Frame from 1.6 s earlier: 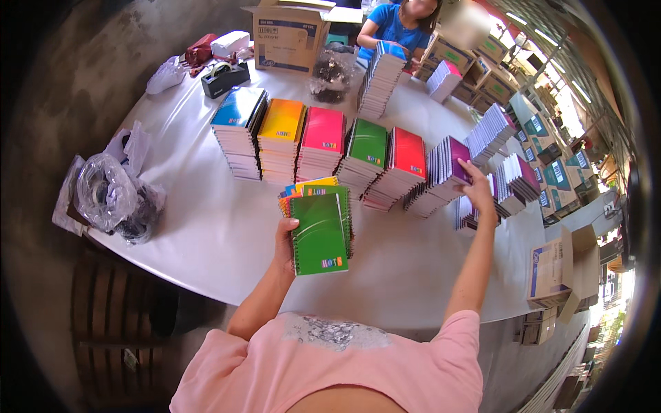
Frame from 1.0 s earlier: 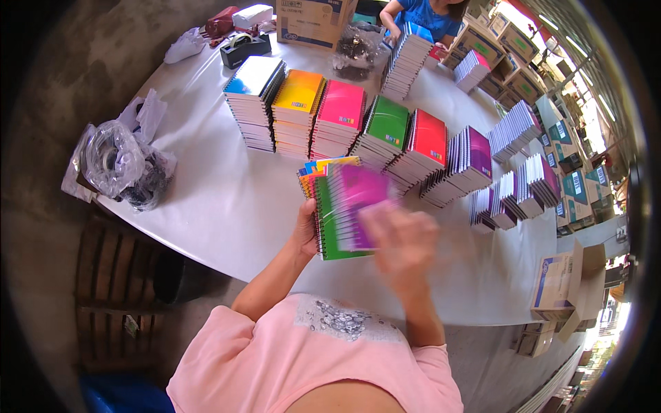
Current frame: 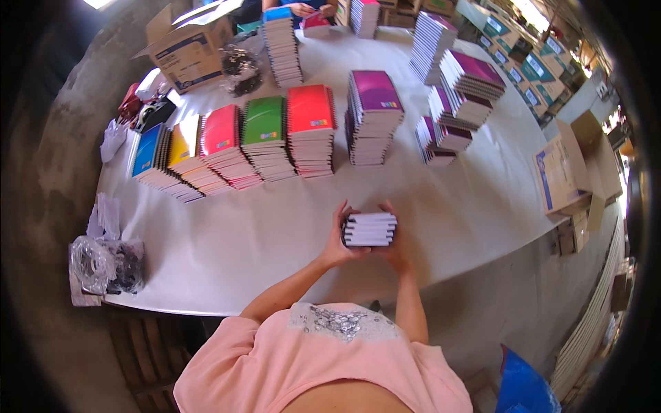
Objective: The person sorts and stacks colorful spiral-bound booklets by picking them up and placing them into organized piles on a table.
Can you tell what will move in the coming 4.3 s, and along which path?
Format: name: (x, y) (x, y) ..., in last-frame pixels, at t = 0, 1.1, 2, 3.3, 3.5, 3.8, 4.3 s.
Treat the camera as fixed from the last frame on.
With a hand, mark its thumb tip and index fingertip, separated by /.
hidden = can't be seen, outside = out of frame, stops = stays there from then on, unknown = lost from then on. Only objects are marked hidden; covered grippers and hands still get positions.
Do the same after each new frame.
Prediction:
bundle of assorted spiral notebooks: (369, 230) (369, 230) (380, 225) (394, 229) (398, 230) (406, 229) (403, 217)
left hand: (369, 251)/(346, 199) (378, 255)/(358, 206) (391, 246)/(368, 202) (399, 250)/(386, 201) (395, 251)/(387, 199) (399, 254)/(391, 198) (403, 241)/(397, 194)
right hand: (364, 244)/(385, 204) (366, 248)/(390, 210) (377, 243)/(395, 210) (390, 244)/(408, 224) (396, 243)/(411, 226) (417, 247)/(424, 225) (416, 229)/(413, 216)

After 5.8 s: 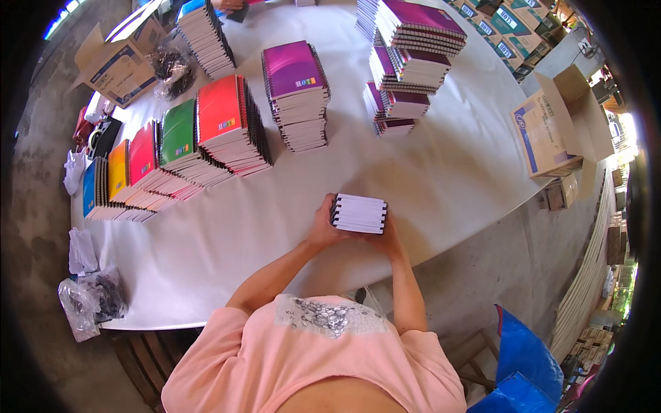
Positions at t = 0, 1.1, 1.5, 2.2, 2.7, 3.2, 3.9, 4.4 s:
bundle of assorted spiral notebooks: (359, 214) (447, 121) (440, 123) stops
bundle of assorted spiral notebooks: hidden hidden hidden hidden hidden hidden (125, 265) (138, 274)
yellow spiral notebook: (118, 169) (118, 169) (118, 169) (118, 169) hidden hidden (118, 167) (125, 279)
left hand: (363, 236)/(344, 194) (391, 250)/(389, 216) (394, 248)/(391, 218) (354, 249)/(357, 241) (152, 284)/(151, 280) (111, 270)/(120, 258) (110, 261)/(123, 250) (121, 261)/(136, 248)
right hand: (352, 234)/(368, 200) (457, 117)/(449, 117) (446, 110)/(438, 111) (470, 137)/(483, 132) (102, 208)/(77, 183) (95, 195)/(90, 178) (140, 186)/(128, 168) (125, 236)/(114, 248)

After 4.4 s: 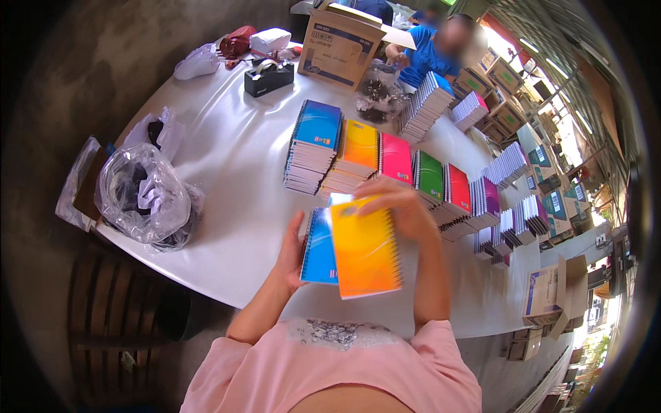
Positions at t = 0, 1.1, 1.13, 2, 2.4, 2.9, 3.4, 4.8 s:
bundle of assorted spiral notebooks: (320, 244) (349, 231) (347, 231) (390, 256) (406, 248) (412, 249) (420, 255) (419, 270)
pink spiral notebook: (397, 158) (344, 228) (343, 227) hidden hidden hidden hidden hidden
green spiral notebook: (431, 174) (431, 174) (431, 174) (382, 259) (399, 249) (403, 250) (411, 263) hidden
red spiral notebook: (459, 187) (459, 187) (459, 187) (459, 187) (465, 192) (460, 186) (441, 237) (416, 245)
purple spiral notebook: (491, 196) (491, 196) (491, 196) (491, 196) (491, 196) (491, 196) (491, 196) (402, 275)
left hand: (308, 216)/(342, 221) (337, 233)/(353, 225) (343, 237)/(356, 226) (382, 257)/(393, 252) (406, 243)/(413, 245) (412, 240)/(417, 241) (384, 226)/(420, 231) (415, 253)/(425, 257)
right hand: (380, 212)/(366, 210) (373, 252)/(371, 237) (378, 249)/(378, 229) (445, 204)/(448, 185) (462, 219)/(465, 205) (456, 200)/(457, 190) (454, 254)/(456, 248) (484, 217)/(488, 204)

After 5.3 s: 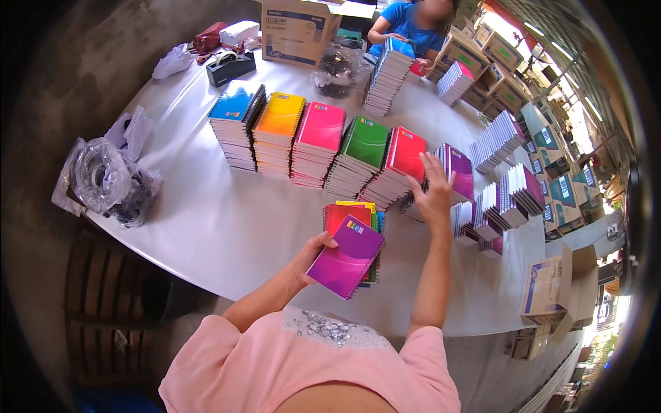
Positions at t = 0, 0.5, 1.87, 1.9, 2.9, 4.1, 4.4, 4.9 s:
bundle of assorted spiral notebooks: (349, 249) (317, 243) (338, 240) (339, 239) (419, 279) (437, 282) (507, 269) (505, 242)
purple spiral notebook: (346, 256) (318, 262) hidden hidden hidden hidden hidden hidden
red spiral notebook: (408, 153) (332, 213) hidden hidden hidden hidden hidden hidden
green spiral notebook: (366, 141) (366, 141) (339, 241) (340, 241) hidden hidden hidden hidden
purple spiral notebook: (461, 171) (461, 171) (450, 189) (441, 193) hidden hidden hidden hidden
left hand: (338, 241)/(359, 235) (288, 209)/(325, 217) (323, 229)/(344, 227) (323, 227)/(346, 228) (407, 297)/(418, 253) (432, 295)/(431, 261) (428, 290)/(428, 261) (416, 299)/(424, 278)
right hand: (415, 181)/(421, 157) (372, 204)/(369, 192) (443, 208)/(451, 193) (437, 213)/(444, 197) (411, 295)/(444, 267) (438, 287)/(447, 278) (508, 274)/(502, 268) (508, 233)/(504, 231)

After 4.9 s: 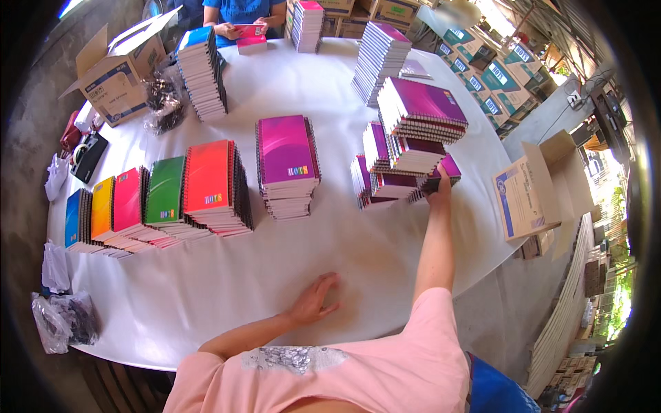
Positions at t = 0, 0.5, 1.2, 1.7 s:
bundle of assorted spiral notebooks: (438, 176) (443, 176) (424, 184) (424, 184)
left hand: (340, 303)/(338, 277) (338, 301)/(341, 277) (336, 303)/(338, 275) (194, 323)/(189, 314)
right hand: (438, 161)/(434, 160) (443, 163)/(439, 162) (461, 194)/(473, 202) (93, 261)/(65, 235)

